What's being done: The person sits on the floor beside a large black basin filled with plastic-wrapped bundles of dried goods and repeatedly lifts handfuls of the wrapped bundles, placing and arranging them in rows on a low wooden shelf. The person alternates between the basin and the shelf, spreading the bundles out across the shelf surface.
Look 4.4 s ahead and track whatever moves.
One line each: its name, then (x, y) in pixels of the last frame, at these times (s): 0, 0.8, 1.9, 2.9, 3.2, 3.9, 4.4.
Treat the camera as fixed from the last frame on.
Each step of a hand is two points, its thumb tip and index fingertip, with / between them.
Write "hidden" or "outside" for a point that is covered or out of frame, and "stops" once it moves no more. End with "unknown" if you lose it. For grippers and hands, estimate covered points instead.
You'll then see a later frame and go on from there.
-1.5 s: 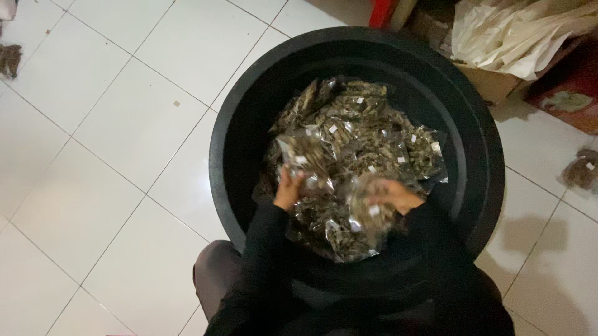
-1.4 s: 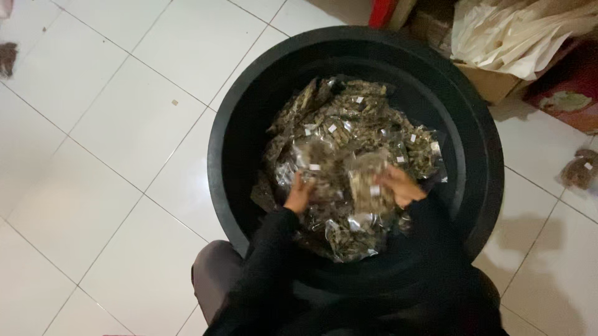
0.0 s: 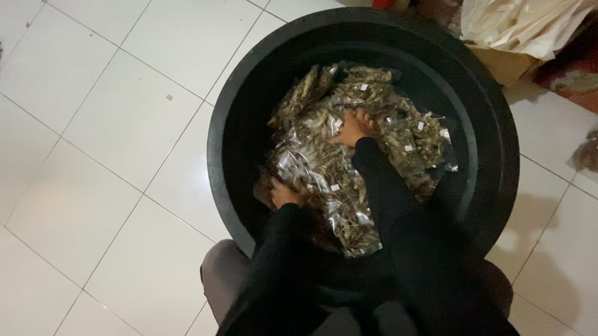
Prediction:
stack of clear packets of dried goods: (304, 168) (300, 168) (335, 173) (332, 173) (342, 172) (355, 148) (368, 175)
left hand: (309, 189)/(270, 177) (321, 184)/(306, 190) (350, 181)/(343, 183) (337, 182)/(339, 188) (342, 177)/(336, 181) (366, 153)/(353, 152) (367, 169)/(364, 168)
right hand: (327, 138)/(345, 108) (363, 144)/(371, 120) (375, 175)/(375, 172) (367, 186)/(363, 154) (368, 204)/(370, 168) (393, 153)/(420, 136) (393, 181)/(386, 156)

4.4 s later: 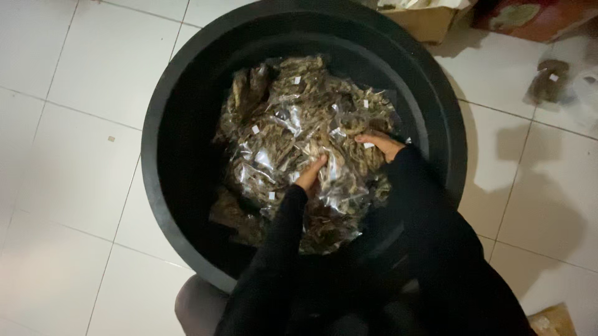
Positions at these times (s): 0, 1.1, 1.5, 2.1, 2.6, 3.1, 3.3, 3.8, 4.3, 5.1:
stack of clear packets of dried goods: (332, 159) (268, 143) (289, 147) (282, 161) (290, 201) (291, 184) (292, 184) (302, 184) (292, 175) (338, 222)
left hand: (327, 154)/(328, 152) (262, 141)/(262, 136) (290, 141)/(290, 139) (268, 164)/(277, 160) (259, 202)/(269, 204) (264, 198)/(279, 194) (266, 193)/(282, 190) (266, 188)/(281, 190) (251, 179)/(258, 178) (282, 205)/(304, 201)
right hand: (356, 159)/(344, 135) (340, 182)/(335, 152) (325, 156)/(326, 158) (310, 148)/(302, 145) (302, 185)/(302, 185) (279, 169)/(286, 139) (291, 165)/(298, 142) (314, 168)/(315, 165) (308, 155)/(305, 156) (401, 208)/(382, 201)

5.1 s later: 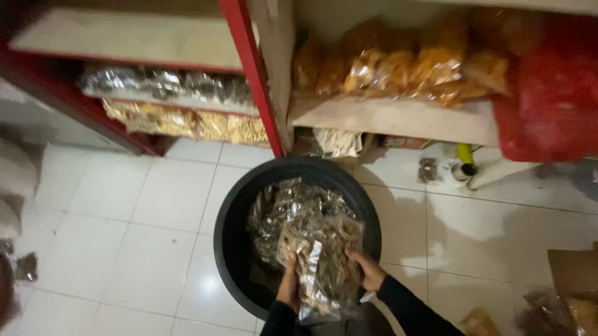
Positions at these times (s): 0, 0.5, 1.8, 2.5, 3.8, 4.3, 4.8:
stack of clear packets of dried goods: (320, 261) (389, 223) outside outside outside outside hidden
left hand: (293, 254)/(303, 254) (358, 189)/(370, 191) outside outside/(448, 3) (576, 48)/outside (582, 34)/outside (579, 41)/outside
right hand: (348, 249)/(342, 248) (438, 216)/(420, 208) outside outside (554, 46)/outside outside outside

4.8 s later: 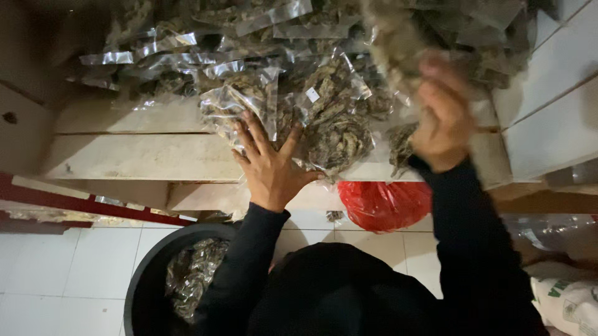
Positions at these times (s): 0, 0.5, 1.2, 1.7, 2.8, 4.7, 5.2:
clear packet of dried goods: (406, 147) (406, 147) (446, 138) hidden hidden hidden hidden
clear packet of dried goods: (238, 103) (238, 103) (238, 103) (238, 103) (238, 103) (238, 103) (222, 98)
left hand: (320, 175)/(296, 123) (315, 171)/(290, 117) (316, 178)/(291, 124) (316, 173)/(293, 124) (317, 174)/(294, 124) (295, 156)/(287, 124) (291, 164)/(286, 137)
right hand: (428, 104)/(430, 87) (542, 2)/outside (426, 165)/(429, 150) outside/(465, 1) (397, 0)/outside unknown

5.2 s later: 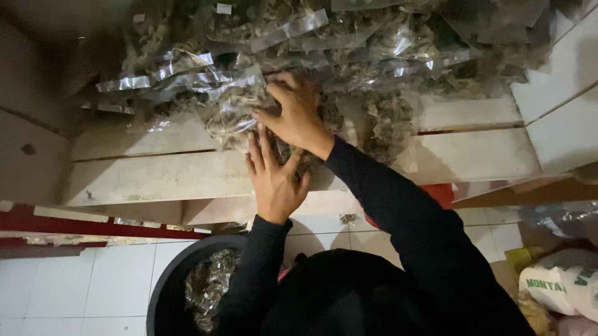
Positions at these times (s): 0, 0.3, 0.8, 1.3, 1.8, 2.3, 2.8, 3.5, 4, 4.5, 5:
clear packet of dried goods: (238, 110) (215, 59) hidden hidden hidden hidden hidden hidden hidden hidden hidden
clear packet of dried goods: hidden (263, 131) (272, 125) (255, 123) (283, 147) hidden hidden hidden hidden hidden hidden
clear packet of dried goods: hidden hidden hidden hidden (253, 132) (253, 132) (253, 132) (237, 146) (194, 19) hidden hidden
clear packet of dried goods: hidden hidden hidden hidden hidden hidden hidden hidden (233, 153) (56, 106) (58, 63)
left hand: (308, 171)/(302, 144) (317, 175)/(301, 140) (301, 200)/(296, 142) (262, 162)/(259, 146) (261, 211)/(253, 196) (295, 190)/(277, 144) (277, 179)/(274, 175) (256, 189)/(238, 170) (200, 170)/(195, 173) outside (42, 68)/(9, 53)
right hand: (255, 115)/(266, 87) (267, 96)/(278, 94) outside/(303, 3) (295, 58)/(292, 17) (303, 162)/(297, 76) (377, 14)/(383, 7) (305, 81)/(306, 17) (259, 136)/(228, 134) (226, 12)/outside (249, 87)/(226, 58) (346, 168)/(341, 151)

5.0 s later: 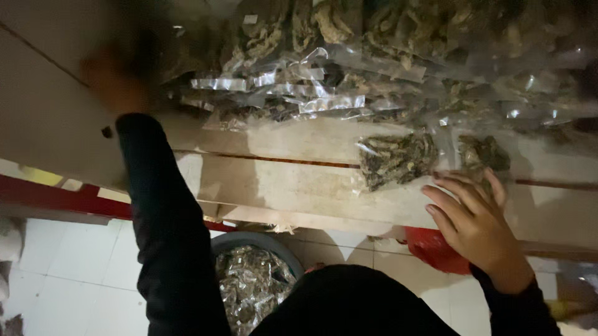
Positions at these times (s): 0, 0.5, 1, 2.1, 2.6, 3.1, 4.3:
clear packet of dried goods: (483, 161) (483, 167) (438, 184) (138, 45) (131, 41) hidden hidden
clear packet of dried goods: (396, 159) (396, 159) (396, 159) (396, 151) (340, 216) (141, 58) (180, 43)
left hand: (121, 49)/(94, 31) (150, 83)/(113, 50) (360, 250)/(361, 203) (94, 25)/(75, 7) (313, 254)/(319, 217) (129, 77)/(110, 55) (203, 142)/(176, 110)
right hand: (427, 208)/(427, 190) (444, 225)/(462, 189) (462, 228)/(459, 218) (380, 181)/(371, 159) (354, 233)/(344, 222) (334, 228)/(323, 219) (354, 275)/(352, 263)

